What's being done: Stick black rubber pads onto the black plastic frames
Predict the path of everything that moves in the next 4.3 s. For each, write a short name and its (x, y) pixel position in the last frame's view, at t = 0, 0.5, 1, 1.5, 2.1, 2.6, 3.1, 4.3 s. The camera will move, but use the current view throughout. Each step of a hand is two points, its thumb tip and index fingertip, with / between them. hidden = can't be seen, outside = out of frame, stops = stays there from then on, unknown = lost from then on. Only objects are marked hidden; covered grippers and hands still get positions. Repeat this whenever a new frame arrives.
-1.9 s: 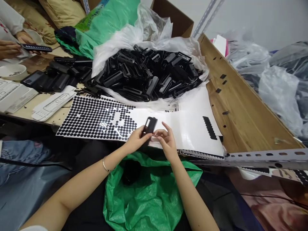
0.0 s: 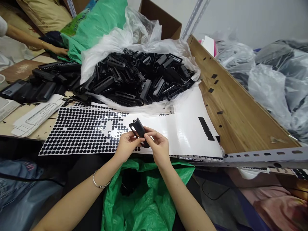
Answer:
black plastic frame: (140, 132) (143, 135) (140, 138) (140, 137) (145, 140) (139, 150) (134, 152) (139, 146)
oblong black rubber pad: hidden hidden hidden (217, 140) (207, 131) (156, 131) (143, 127) (146, 133)
left hand: (147, 138)/(144, 135) (149, 143)/(145, 140) (146, 141)/(142, 131) (147, 140)/(142, 130) (148, 142)/(146, 131) (139, 145)/(151, 132) (134, 147)/(144, 137) (143, 146)/(147, 133)
right hand: (144, 134)/(145, 137) (144, 137)/(144, 130) (207, 138)/(212, 136) (216, 141)/(210, 140) (218, 132)/(212, 129) (161, 129)/(159, 127) (144, 138)/(141, 131) (147, 135)/(147, 138)

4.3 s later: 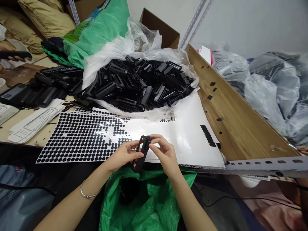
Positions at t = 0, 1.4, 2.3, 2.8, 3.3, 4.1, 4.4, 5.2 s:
black plastic frame: (141, 154) (140, 155) (139, 155) (139, 156) (140, 156) (147, 147) (177, 167) hidden
green woven sack: (144, 201) (144, 201) (144, 201) (144, 201) (144, 201) (144, 201) (144, 201) (170, 204)
left hand: (145, 154)/(148, 140) (145, 154)/(147, 145) (145, 155)/(146, 147) (145, 154)/(147, 146) (145, 156)/(148, 147) (146, 156)/(148, 145) (144, 197)/(158, 172) (127, 159)/(144, 158)
right hand: (150, 143)/(150, 146) (149, 143)/(149, 146) (147, 144)/(148, 147) (146, 146)/(149, 150) (146, 146)/(154, 141) (152, 143)/(152, 138) (179, 151)/(174, 153) (157, 223)/(171, 216)

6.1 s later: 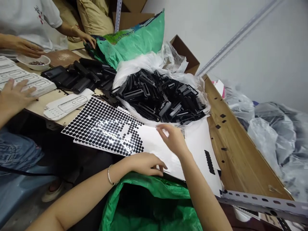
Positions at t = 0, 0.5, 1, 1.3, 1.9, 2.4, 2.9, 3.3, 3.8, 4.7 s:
black plastic frame: hidden (151, 111) (146, 127) (153, 133) (159, 142) (158, 143) (159, 147) (158, 147) (163, 153) (164, 154)
oblong black rubber pad: hidden hidden hidden hidden hidden hidden hidden hidden (213, 175) (197, 157)
left hand: (163, 175)/(168, 172) (156, 136)/(155, 130) (148, 126)/(145, 128) (155, 133)/(151, 133) (161, 144)/(158, 142) (160, 145)/(157, 142) (161, 150)/(157, 148) (161, 150)/(156, 148) (166, 156)/(159, 155) (168, 154)/(163, 150)
right hand: (157, 128)/(154, 127) (156, 116)/(156, 110) (142, 151)/(141, 149) (146, 149)/(145, 150) (165, 145)/(164, 148) (163, 145)/(162, 147) (159, 149)/(160, 143) (200, 156)/(206, 151) (207, 171)/(209, 173) (199, 163)/(201, 156)

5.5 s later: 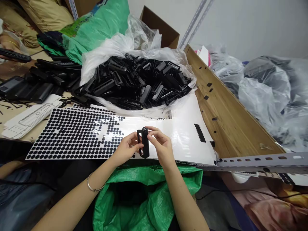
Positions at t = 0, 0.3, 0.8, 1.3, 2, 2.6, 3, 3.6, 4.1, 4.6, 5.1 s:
black plastic frame: (143, 142) (143, 142) (143, 143) (142, 142) (142, 143) (142, 144) (145, 146) (157, 158) hidden hidden hidden
black plastic frame: hidden hidden hidden hidden hidden hidden hidden hidden hidden (146, 94) (136, 138)
left hand: (146, 144)/(142, 141) (145, 144)/(142, 141) (146, 144)/(143, 138) (145, 143)/(143, 139) (145, 144)/(142, 140) (143, 145)/(143, 140) (146, 148)/(145, 142) (159, 155)/(159, 149) (128, 201)/(137, 185) (147, 184)/(153, 179) (143, 136)/(141, 132)
right hand: (148, 135)/(148, 138) (148, 134)/(147, 137) (146, 134)/(146, 138) (145, 134)/(146, 137) (144, 134)/(146, 138) (144, 136)/(150, 143) (144, 143)/(147, 134) (183, 140)/(164, 141) (159, 116)/(155, 114) (142, 102)/(141, 95) (140, 154)/(137, 153)

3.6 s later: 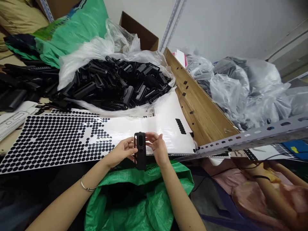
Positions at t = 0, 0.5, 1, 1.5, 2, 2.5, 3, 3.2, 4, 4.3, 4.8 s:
black plastic frame: hidden hidden (129, 94) (120, 135) (125, 143) (128, 144) (121, 134) (105, 128) (127, 137) (130, 139) (131, 140)
left hand: (141, 148)/(142, 143) (118, 198)/(126, 181) (132, 177)/(139, 172) (125, 132)/(125, 130) (129, 140)/(128, 136) (131, 139)/(131, 136) (120, 126)/(120, 123) (102, 117)/(103, 119) (129, 138)/(127, 125) (133, 141)/(131, 131) (133, 141)/(130, 132)
right hand: (161, 132)/(146, 135) (141, 113)/(138, 112) (126, 101)/(125, 95) (125, 150)/(122, 149) (158, 121)/(156, 122) (178, 130)/(182, 127) (178, 130)/(178, 126) (129, 146)/(126, 145) (143, 133)/(142, 137) (136, 138)/(136, 141) (136, 139)/(135, 142)

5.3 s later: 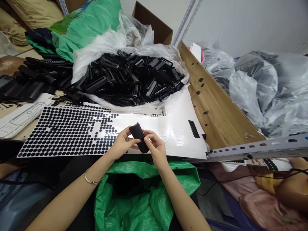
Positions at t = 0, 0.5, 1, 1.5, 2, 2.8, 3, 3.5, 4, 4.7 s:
black plastic frame: (140, 137) (139, 138) (144, 143) (140, 138) (138, 136) (128, 145) (128, 149) (129, 147) (129, 147) (126, 136)
oblong black rubber pad: hidden hidden hidden (198, 136) (206, 136) (138, 128) (138, 130) (138, 132) (137, 133) (132, 142)
left hand: (143, 139)/(140, 130) (143, 142)/(138, 134) (146, 145)/(143, 138) (143, 139)/(140, 130) (140, 136)/(138, 125) (126, 143)/(134, 129) (129, 151)/(136, 135) (131, 148)/(136, 135) (131, 150)/(135, 136) (128, 134)/(130, 127)
right hand: (145, 138)/(144, 141) (144, 138)/(146, 142) (183, 133)/(183, 127) (196, 136)/(194, 136) (216, 134)/(207, 132) (142, 134)/(135, 131) (145, 128)/(141, 130) (138, 132)/(139, 135) (140, 133)/(139, 134) (133, 141)/(134, 145)

